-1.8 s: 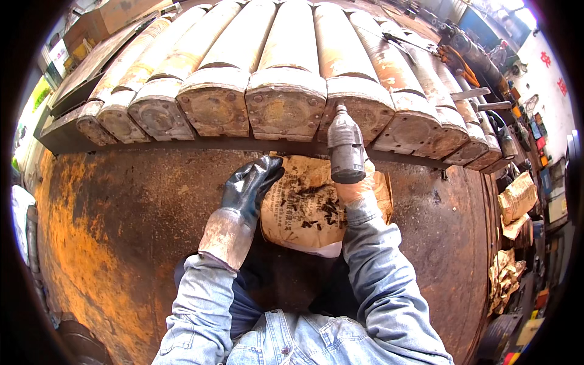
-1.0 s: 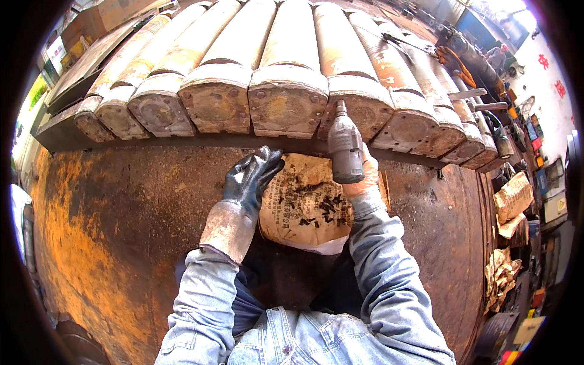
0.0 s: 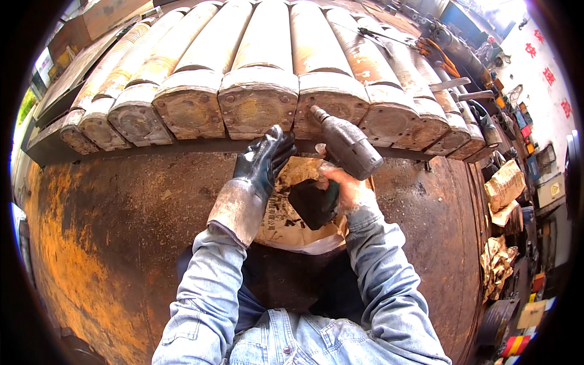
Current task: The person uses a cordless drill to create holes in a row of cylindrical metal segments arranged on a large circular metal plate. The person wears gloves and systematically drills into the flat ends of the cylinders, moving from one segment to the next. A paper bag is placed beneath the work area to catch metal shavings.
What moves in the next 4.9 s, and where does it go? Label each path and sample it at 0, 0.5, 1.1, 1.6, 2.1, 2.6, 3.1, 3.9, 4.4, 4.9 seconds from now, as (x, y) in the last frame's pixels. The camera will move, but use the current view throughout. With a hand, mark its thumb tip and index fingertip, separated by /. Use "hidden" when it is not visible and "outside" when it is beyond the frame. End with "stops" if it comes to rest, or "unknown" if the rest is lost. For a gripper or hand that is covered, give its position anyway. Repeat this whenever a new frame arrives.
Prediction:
dark gray cordless drill: (344, 153) (345, 186) (385, 208) (420, 208) (430, 206) (419, 195) (414, 195) (385, 178) (373, 179) (363, 177)
brown printed paper bag: (294, 210) (294, 210) (294, 210) (294, 210) (310, 202) (306, 203) (299, 204) (249, 202) (240, 202) (240, 202)
left hand: (274, 127)/(283, 137) (313, 128)/(341, 141) (363, 149)/(381, 153) (343, 177)/(341, 178) (267, 197)/(255, 189) (253, 194)/(246, 192) (241, 197)/(232, 195) (186, 195)/(177, 193) (188, 161)/(179, 158) (183, 173)/(173, 165)
right hand: (324, 168)/(322, 162) (327, 212)/(326, 201) (367, 229)/(364, 223) (401, 221)/(398, 198) (416, 218)/(405, 204) (404, 216)/(398, 199) (396, 212)/(390, 195) (364, 197)/(359, 181) (353, 197)/(352, 187) (343, 192)/(344, 185)

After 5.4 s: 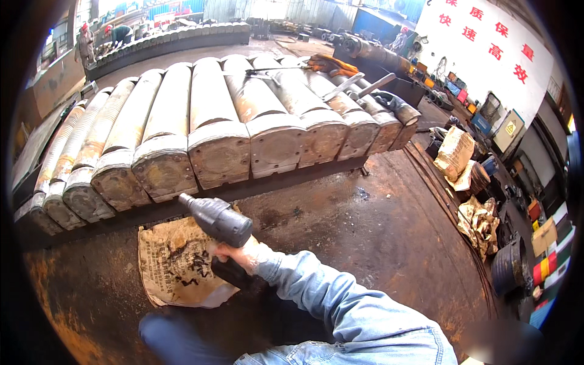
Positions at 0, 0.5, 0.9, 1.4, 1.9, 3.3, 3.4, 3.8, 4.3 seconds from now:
dark gray cordless drill: (221, 225) (197, 233) (181, 221) (212, 233) (210, 199) (213, 193) (215, 193) (214, 196) (203, 226)
left hand: (168, 260)/(162, 256) (167, 251)/(163, 251) (161, 257)/(159, 257) (153, 318)/(154, 318) (45, 237)/(62, 228) (80, 212)/(108, 206) (86, 210)/(111, 203) (112, 205)/(136, 205) (140, 198)/(168, 205)
right hand: (212, 250)/(211, 241) (192, 250)/(188, 230) (163, 235)/(169, 217) (191, 252)/(202, 234) (189, 212)/(195, 199) (199, 201)/(203, 190) (200, 199)/(204, 188) (200, 215)/(203, 206) (186, 245)/(191, 235)

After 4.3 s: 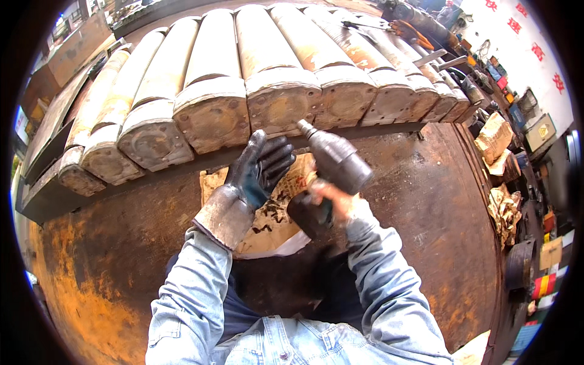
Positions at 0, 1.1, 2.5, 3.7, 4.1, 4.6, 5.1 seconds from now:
dark gray cordless drill: (334, 166) (303, 182) (322, 156) (335, 170) (311, 189) (303, 188) (311, 164)
left hand: (256, 133)/(283, 144) (252, 135)/(265, 137) (254, 188)/(249, 182) (273, 142)/(284, 151) (270, 141)/(287, 146) (258, 143)/(271, 143) (267, 166)/(265, 163)
right hand: (313, 186)/(312, 176) (290, 211)/(284, 193) (312, 163)/(313, 155) (317, 190)/(317, 185) (297, 215)/(294, 208) (291, 212)/(290, 211) (293, 183)/(292, 183)

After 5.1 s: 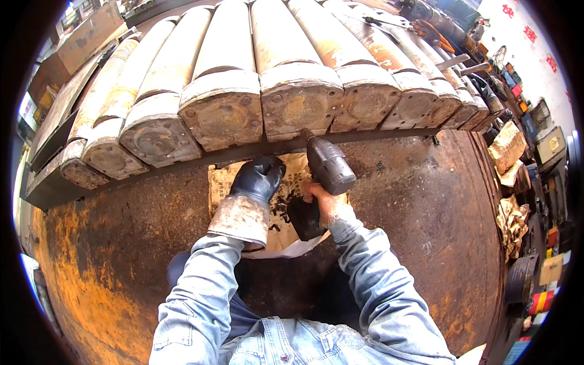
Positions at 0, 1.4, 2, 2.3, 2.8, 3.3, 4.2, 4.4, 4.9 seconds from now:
dark gray cordless drill: (325, 169) (307, 169) (310, 200) (309, 202) (303, 199) (301, 195) (299, 181) (303, 170) (287, 165)
left hand: (277, 168)/(275, 164) (274, 169)/(272, 166) (276, 145)/(293, 158) (269, 145)/(293, 150) (261, 148)/(268, 143) (253, 144)/(265, 140) (245, 142)/(249, 142) (259, 154)/(259, 153) (254, 170)/(244, 159)
right hand: (305, 189)/(304, 188) (305, 175)/(305, 167) (296, 222)/(294, 213) (294, 225)/(294, 224) (289, 222)/(288, 219) (286, 219)/(284, 216) (285, 206)/(282, 204) (282, 189)/(281, 184) (286, 172)/(280, 167)

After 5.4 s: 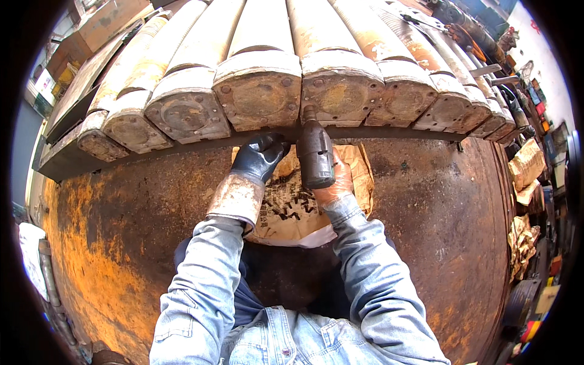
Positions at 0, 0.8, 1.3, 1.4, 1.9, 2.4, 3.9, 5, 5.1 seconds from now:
dark gray cordless drill: (315, 153) (338, 167) (348, 189) (345, 189) (340, 183) (344, 173) (332, 132) (340, 160) (338, 176)
left hand: (282, 145)/(284, 138) (291, 117)/(305, 130) (308, 122)/(334, 129) (307, 122)/(329, 128) (291, 125)/(304, 122) (286, 123)/(297, 123) (268, 153)/(268, 144) (278, 115)/(296, 125) (287, 114)/(312, 127)
right hand: (315, 159)/(315, 150) (320, 190)/(321, 186) (329, 213)/(328, 211) (328, 212)/(327, 209) (322, 210)/(319, 201) (322, 195)/(321, 189) (325, 144)/(325, 132) (317, 184)/(319, 168) (316, 200)/(317, 189)

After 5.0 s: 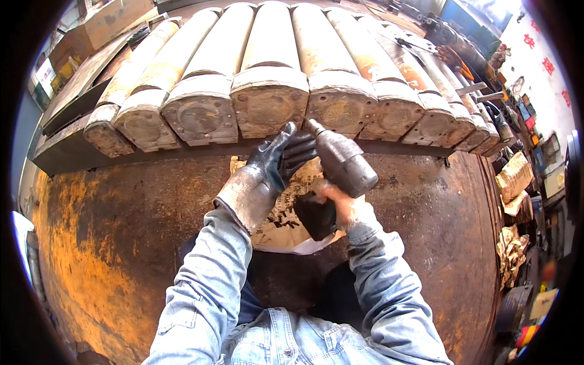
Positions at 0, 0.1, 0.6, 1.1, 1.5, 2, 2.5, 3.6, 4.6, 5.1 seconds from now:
dark gray cordless drill: (340, 166) (339, 180) (338, 194) (333, 190) (331, 186) (317, 179) (327, 145) (313, 141) (316, 141) (318, 142)
left hand: (290, 124)/(302, 135) (298, 123)/(317, 137) (308, 138)/(314, 138) (294, 135)/(304, 133) (287, 129)/(304, 133) (267, 135)/(281, 139) (272, 166)/(268, 166) (276, 204)/(268, 197) (265, 177)/(265, 173) (268, 167)/(268, 163)
right hand: (320, 186)/(321, 173) (318, 200)/(320, 191) (323, 213)/(321, 209) (319, 211)/(317, 206) (316, 210)/(314, 206) (299, 202)/(299, 196) (305, 160)/(308, 151) (300, 159)/(305, 151) (296, 155)/(303, 150) (299, 158)/(305, 155)

